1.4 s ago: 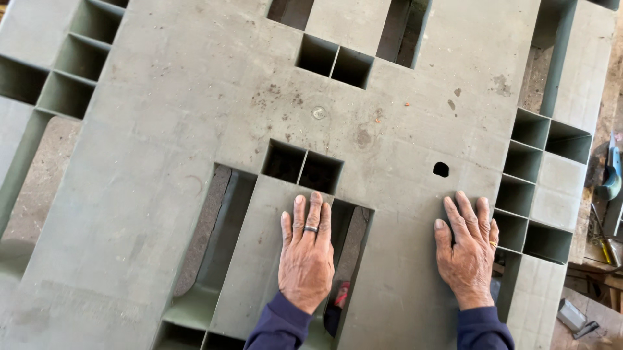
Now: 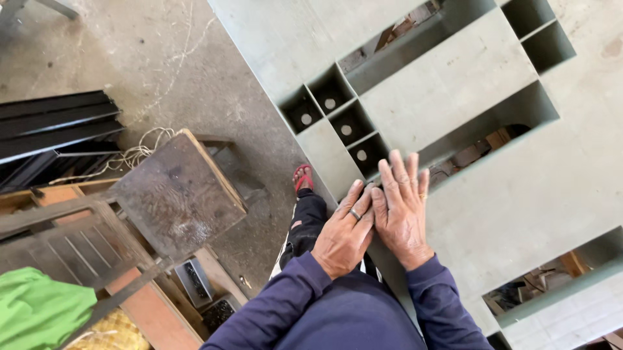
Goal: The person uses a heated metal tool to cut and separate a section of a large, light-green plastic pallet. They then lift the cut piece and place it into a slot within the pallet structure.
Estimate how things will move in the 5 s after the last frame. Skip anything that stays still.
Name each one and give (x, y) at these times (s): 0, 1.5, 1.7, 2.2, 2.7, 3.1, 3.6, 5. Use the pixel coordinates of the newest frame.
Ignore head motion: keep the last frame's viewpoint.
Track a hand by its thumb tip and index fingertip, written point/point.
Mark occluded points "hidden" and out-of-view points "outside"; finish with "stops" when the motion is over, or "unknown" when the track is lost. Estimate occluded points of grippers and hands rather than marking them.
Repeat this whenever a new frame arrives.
large light-green plastic pallet: (584, 58) outside outside outside outside outside outside outside
left hand: (373, 229)/(377, 197) (260, 16)/outside (249, 9)/outside (236, 1)/outside outside outside outside outside
right hand: (375, 189)/(384, 161) (277, 49)/(308, 25) outside outside outside outside outside outside

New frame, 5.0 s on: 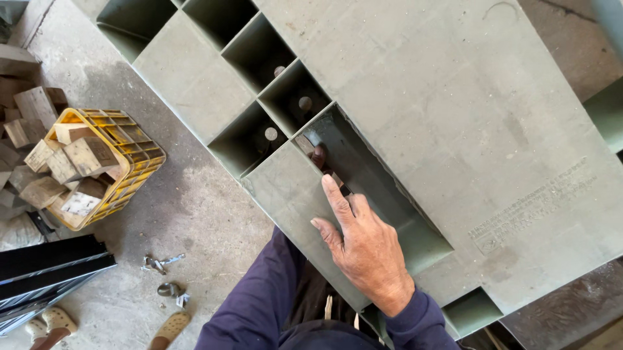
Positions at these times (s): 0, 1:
left hand: (314, 150)/(327, 143) (292, 159)/(305, 151)

